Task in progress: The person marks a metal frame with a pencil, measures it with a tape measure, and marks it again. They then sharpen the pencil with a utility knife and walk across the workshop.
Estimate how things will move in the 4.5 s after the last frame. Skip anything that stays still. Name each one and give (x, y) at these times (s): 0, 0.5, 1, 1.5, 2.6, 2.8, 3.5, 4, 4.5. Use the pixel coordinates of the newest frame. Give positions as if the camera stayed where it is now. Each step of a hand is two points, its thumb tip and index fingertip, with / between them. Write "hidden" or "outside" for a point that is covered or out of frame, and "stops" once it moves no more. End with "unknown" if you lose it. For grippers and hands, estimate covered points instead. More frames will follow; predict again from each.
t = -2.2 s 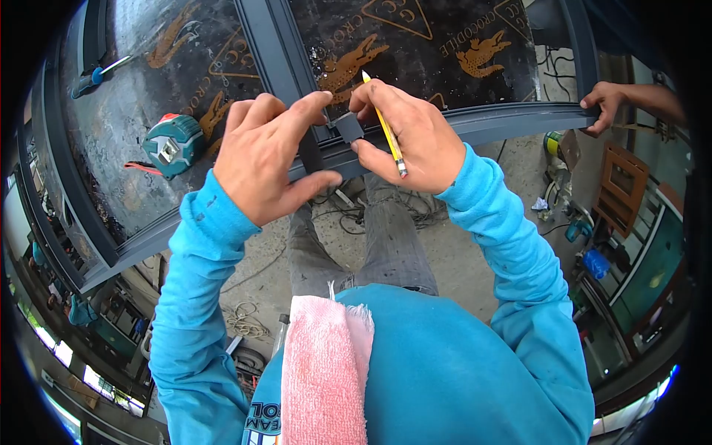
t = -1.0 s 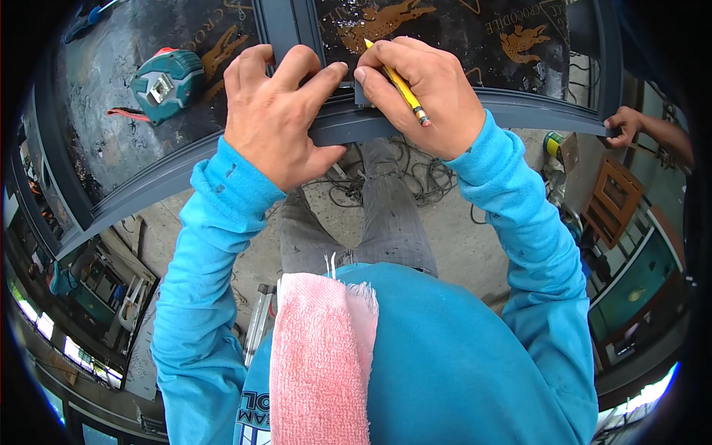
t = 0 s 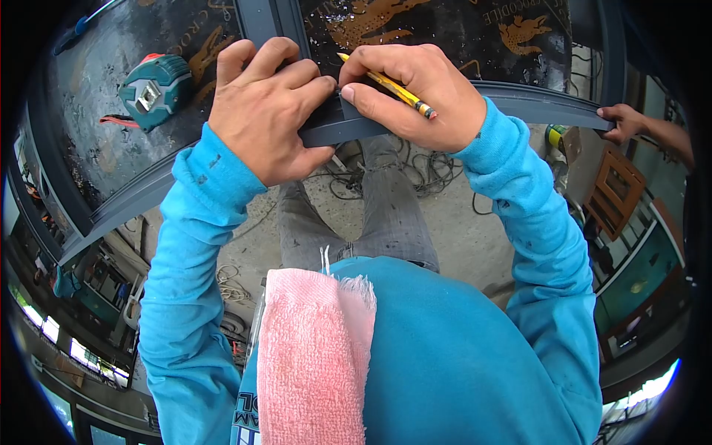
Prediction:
yellow pencil: (388, 86) (391, 86) (389, 86) (391, 89) (398, 76) (398, 76) (409, 101) (432, 100) (419, 167)
left hand: (307, 145)/(326, 85) (305, 143)/(324, 80) (303, 143)/(323, 79) (300, 143)/(327, 79) (298, 139)/(342, 71) (298, 138)/(344, 74) (303, 139)/(353, 82) stops
right hand: (351, 96)/(352, 81) (350, 95)/(351, 83) (351, 91)/(348, 83) (357, 89)/(360, 84) (353, 89)/(368, 64) (354, 90)/(368, 65) (382, 105)/(388, 80) (398, 94)/(398, 74) (386, 154)/(387, 137)

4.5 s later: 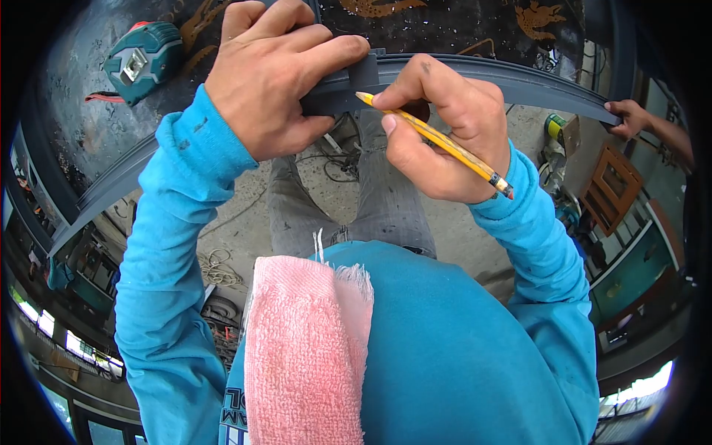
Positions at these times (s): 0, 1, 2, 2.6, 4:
yellow pencil: (434, 140) (452, 131) (459, 142) (430, 34) (535, 238)
small gray aluminum profile offcut: (364, 69) (362, 69) (355, 72) hidden outside
teal tape measure: (144, 61) (144, 61) (144, 61) (162, 46) (304, 294)
left hand: (305, 108)/(365, 43) (304, 112)/(366, 44) (301, 110)/(357, 43) (209, 47)/outside (366, 335)/(349, 215)
right hand: (396, 123)/(399, 105) (414, 112)/(417, 92) (413, 122)/(421, 108) (414, 38)/(428, 11) (505, 278)/(515, 237)

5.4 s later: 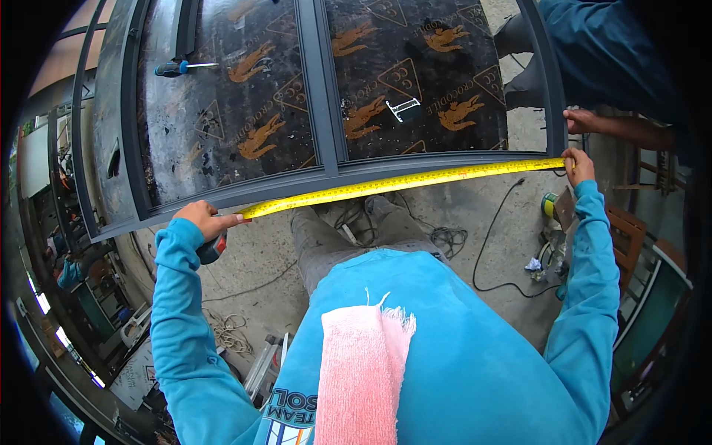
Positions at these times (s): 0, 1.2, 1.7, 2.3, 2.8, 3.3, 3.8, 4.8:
yellow pencil: hidden (561, 165) (383, 136) (184, 179) (157, 175) (147, 193) (149, 189) (167, 166)
teal tape measure: (211, 245) (221, 254) (229, 114) (226, 121) stops
left hand: (242, 220)/(210, 225) (256, 235)/(239, 236) (243, 109)/(221, 101) (169, 153)/(176, 157) (143, 167)/(148, 155) (131, 182)/(132, 177) (130, 181)/(133, 175) (127, 168)/(125, 165)
right hand: (569, 157)/(567, 155) (555, 145)/(550, 138) (385, 156)/(376, 121) (181, 182)/(180, 166) (163, 184)/(161, 166) (160, 195)/(156, 183) (164, 189)/(162, 182) (174, 171)/(166, 161)

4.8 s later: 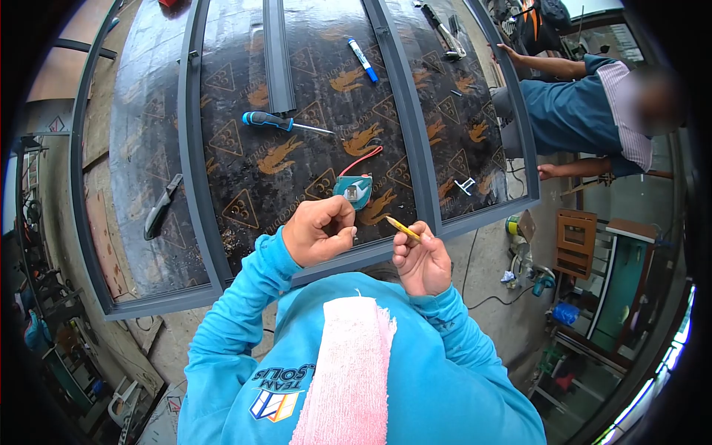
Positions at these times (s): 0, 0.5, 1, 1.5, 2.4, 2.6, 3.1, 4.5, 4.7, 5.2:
yellow pencil: (408, 231) (400, 236) (404, 224) (398, 232) (434, 269) (437, 293) (321, 354) (170, 391) (225, 423) (251, 436)
black utility knife: (161, 207) (161, 207) (161, 207) (161, 207) (161, 207) (161, 207) (161, 207) (185, 404) (231, 431) outside
left hand: (352, 231)/(345, 227) (371, 226)/(365, 222) (356, 222)/(351, 218) (366, 217)/(363, 213) unknown
right hand: (427, 235)/(414, 228) (418, 239)/(405, 232) (421, 225)/(409, 219) (408, 234)/(401, 222) (442, 278)/(440, 268) (445, 303)/(444, 292) (316, 354)/(321, 350) (197, 417)/(186, 406) (242, 438)/(240, 436) outside

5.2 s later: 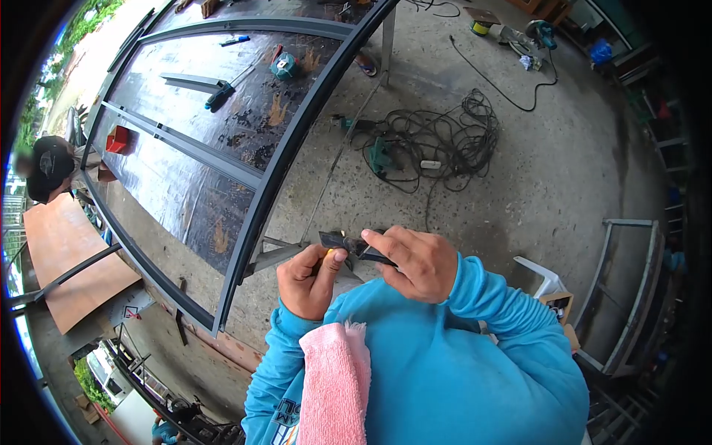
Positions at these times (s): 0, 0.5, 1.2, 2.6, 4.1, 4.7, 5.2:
yellow pencil: (332, 253) (320, 258) (331, 244) (334, 209) (339, 211) (334, 217) (336, 221)
black utility knife: (359, 248) (348, 249) (360, 237) (354, 218) (358, 224) (353, 229) (352, 231)
left hand: (338, 254)/(335, 256) (334, 255)/(329, 255) (341, 241)/(340, 241) (339, 220)/(341, 218) (343, 225)/(344, 223) (339, 228)/(341, 225) (340, 233)/(341, 231)
right hand: (386, 267)/(368, 231) (380, 267)/(361, 232) (389, 256)/(372, 221) (382, 242)/(368, 207) (382, 243)/(369, 208) (380, 248)/(365, 213) (378, 250)/(364, 215)

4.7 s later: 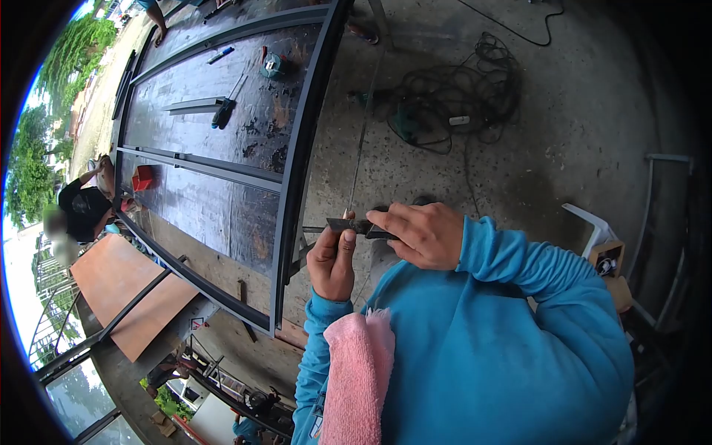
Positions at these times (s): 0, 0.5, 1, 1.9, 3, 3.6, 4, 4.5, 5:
yellow pencil: (345, 219) (348, 223) (347, 228) (344, 216) (351, 201) (349, 211) (344, 216) (332, 222) (279, 242)
black utility knife: (365, 228) (365, 231) (368, 224) (367, 219) (371, 205) (371, 200) (368, 209) (350, 222) (291, 241)
left hand: (352, 230)/(355, 224) (353, 235)/(356, 231) (354, 232)/(358, 229) (353, 218)/(354, 215) (356, 206)/(359, 205) (356, 206)/(360, 207) (351, 211)/(357, 212) (336, 222)/(341, 228) (283, 244)/(288, 243)
right hand: (397, 242)/(373, 210) (395, 245)/(373, 213) (400, 239)/(378, 208) (397, 230)/(374, 201) (400, 218)/(377, 187) (402, 216)/(376, 183) (398, 221)/(371, 190) (377, 235)/(351, 204) (309, 257)/(285, 228)

